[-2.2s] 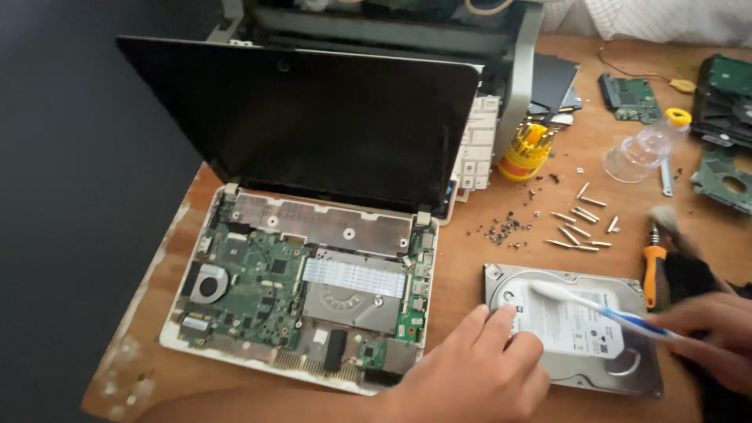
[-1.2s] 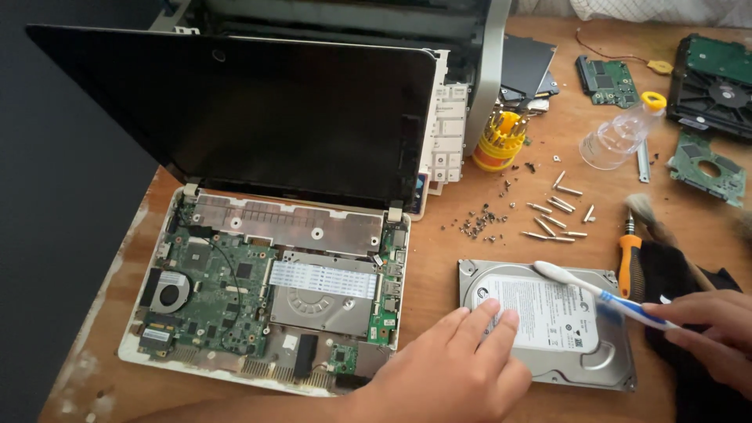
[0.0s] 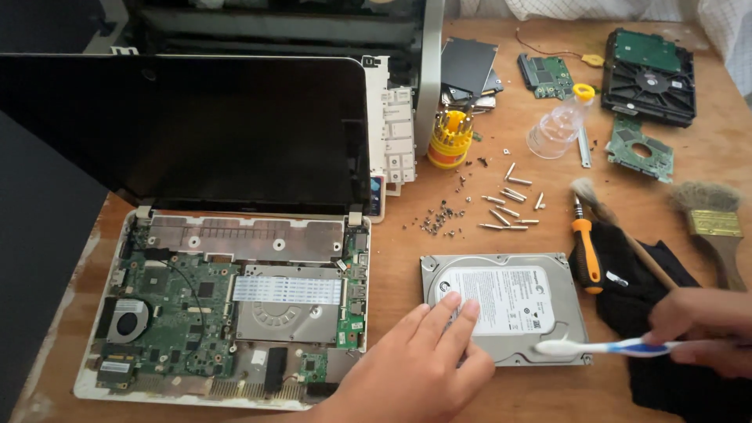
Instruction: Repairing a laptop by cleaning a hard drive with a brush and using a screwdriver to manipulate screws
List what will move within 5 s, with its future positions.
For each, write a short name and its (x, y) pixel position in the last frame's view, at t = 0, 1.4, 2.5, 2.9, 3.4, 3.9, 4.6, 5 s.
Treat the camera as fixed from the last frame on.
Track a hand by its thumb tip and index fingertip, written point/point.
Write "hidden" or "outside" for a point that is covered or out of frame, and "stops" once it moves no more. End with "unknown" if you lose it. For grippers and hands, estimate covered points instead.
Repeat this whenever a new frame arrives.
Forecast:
white and blue toothbrush: (620, 347) (659, 232) (644, 209) stops
orange and black screwdriver: (585, 249) (585, 249) (676, 239) (641, 244) (587, 253) (467, 237) (457, 233) (454, 231)
left hand: (468, 351)/(463, 354) (475, 344)/(468, 354) (451, 183)/(463, 185) (508, 197)/(512, 192) (504, 247)/(508, 239) (462, 371)/(446, 352) (433, 351)/(442, 348) (435, 348)/(440, 351)
right hand: (682, 344)/(654, 331) (674, 252)/(674, 224) (693, 244)/(691, 226) (679, 246)/(666, 226) (530, 256)/(520, 243) (447, 256)/(461, 263) (438, 257)/(457, 269) (439, 256)/(462, 260)

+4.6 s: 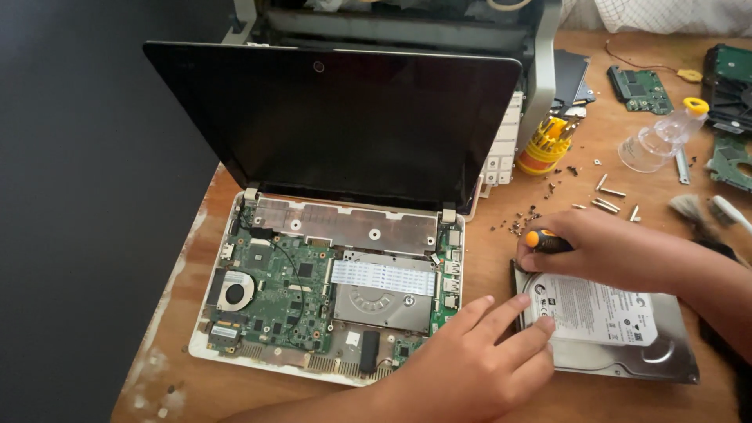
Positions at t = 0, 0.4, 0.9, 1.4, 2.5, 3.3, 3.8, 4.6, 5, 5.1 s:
orange and black screwdriver: (544, 241) (539, 239) (552, 219) (601, 188) (644, 165) (642, 170) (641, 160) (581, 236) stops
left hand: (532, 353)/(539, 352) (535, 351)/(537, 355) (537, 368)/(537, 349) (496, 224)/(498, 242) (499, 222)/(499, 239) (506, 249)/(513, 255) (514, 257)/(527, 244) (521, 261)/(518, 259) (523, 261)/(522, 259) (524, 262)/(526, 260)
right hand: (521, 264)/(540, 277) (521, 263)/(546, 269) (528, 250)/(538, 261) (587, 210)/(559, 198) (625, 193)/(605, 176) (620, 196)/(599, 181) (631, 197)/(607, 162) (572, 261)/(616, 215) (570, 266)/(615, 223) (566, 268)/(611, 221)

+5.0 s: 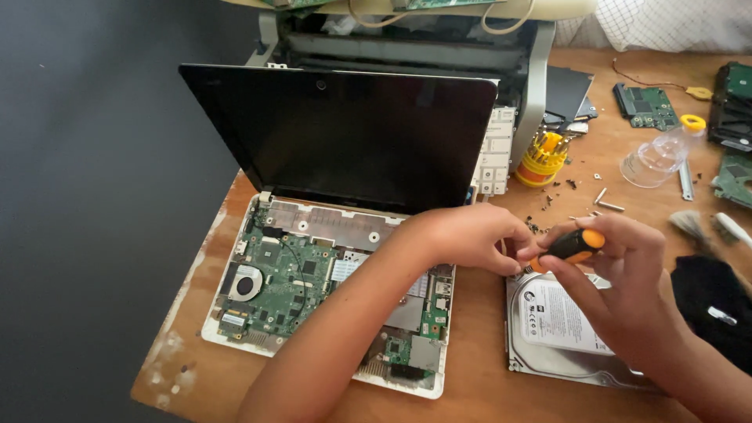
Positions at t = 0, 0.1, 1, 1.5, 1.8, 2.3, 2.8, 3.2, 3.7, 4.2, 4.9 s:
orange and black screwdriver: (568, 248) (566, 247) (566, 240) (554, 235) (554, 233) (566, 231) (543, 236) (557, 235) (558, 243) (557, 240) (565, 239)
left hand: (514, 268)/(513, 266) (514, 269)/(517, 267) (511, 268)/(517, 267) (506, 271)/(510, 266) (527, 290)/(524, 250) (536, 274)/(545, 238) (536, 277)/(549, 224) (542, 273)/(581, 187) (541, 276)/(585, 179) (538, 269)/(587, 180) (551, 276)/(586, 179)
right hand: (552, 272)/(592, 231) (548, 274)/(588, 229) (544, 262)/(589, 218) (532, 257)/(571, 214) (533, 259)/(572, 212) (543, 243)/(571, 230) (553, 247)/(554, 211) (545, 238)/(580, 218) (565, 257)/(555, 224) (566, 259)/(542, 215) (562, 254)/(575, 225)

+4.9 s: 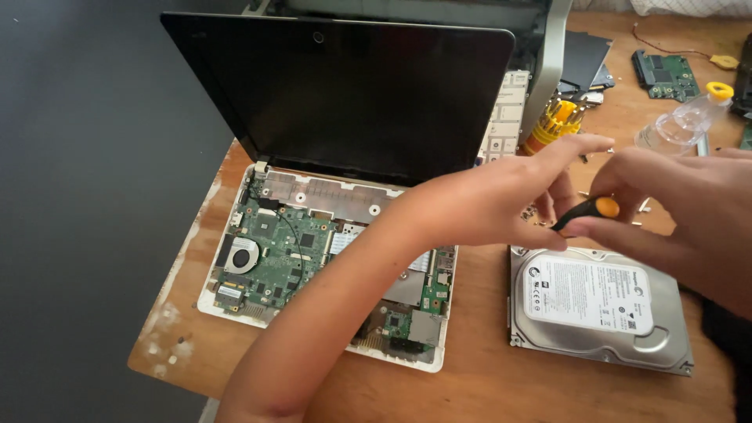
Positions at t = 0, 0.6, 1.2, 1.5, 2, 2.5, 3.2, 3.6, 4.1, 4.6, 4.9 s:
orange and black screwdriver: (584, 214) (582, 217) (578, 221) (584, 222) (568, 210) (581, 213) (633, 314) (628, 298) (596, 202) (565, 206) (563, 205)
left hand: (569, 252)/(613, 148) (562, 248)/(618, 146) (562, 253)/(610, 141) (552, 254)/(605, 141) (554, 245)/(588, 118) (559, 244)/(598, 122) (537, 273)/(577, 164) (545, 254)/(566, 222) (563, 248)/(558, 232) (534, 239)/(527, 231) (532, 242)/(523, 230)
right hand: (580, 230)/(595, 200) (576, 244)/(573, 190) (580, 244)/(577, 197) (570, 235)/(574, 216) (574, 224)/(566, 190) (573, 227)/(587, 179) (560, 236)/(567, 221) (636, 318)/(638, 294) (582, 231)/(630, 161) (556, 232)/(592, 173) (553, 230)/(592, 173)

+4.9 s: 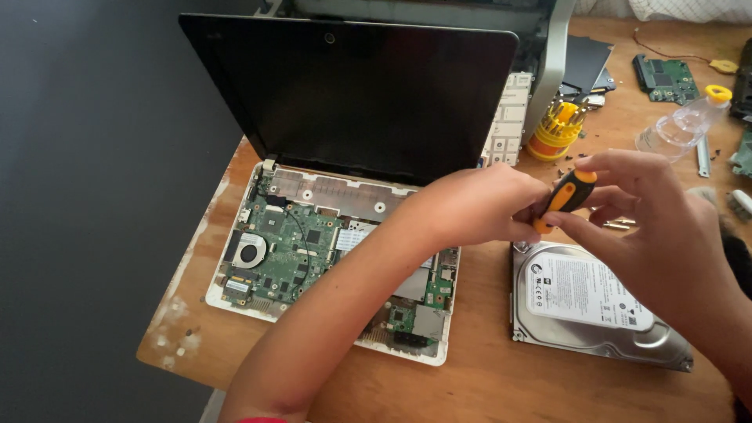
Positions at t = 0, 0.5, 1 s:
left hand: (532, 239)/(524, 226) (537, 244)/(540, 223) (552, 190)/(565, 171)
right hand: (553, 226)/(591, 170) (573, 209)/(586, 171) (613, 198)/(601, 172)

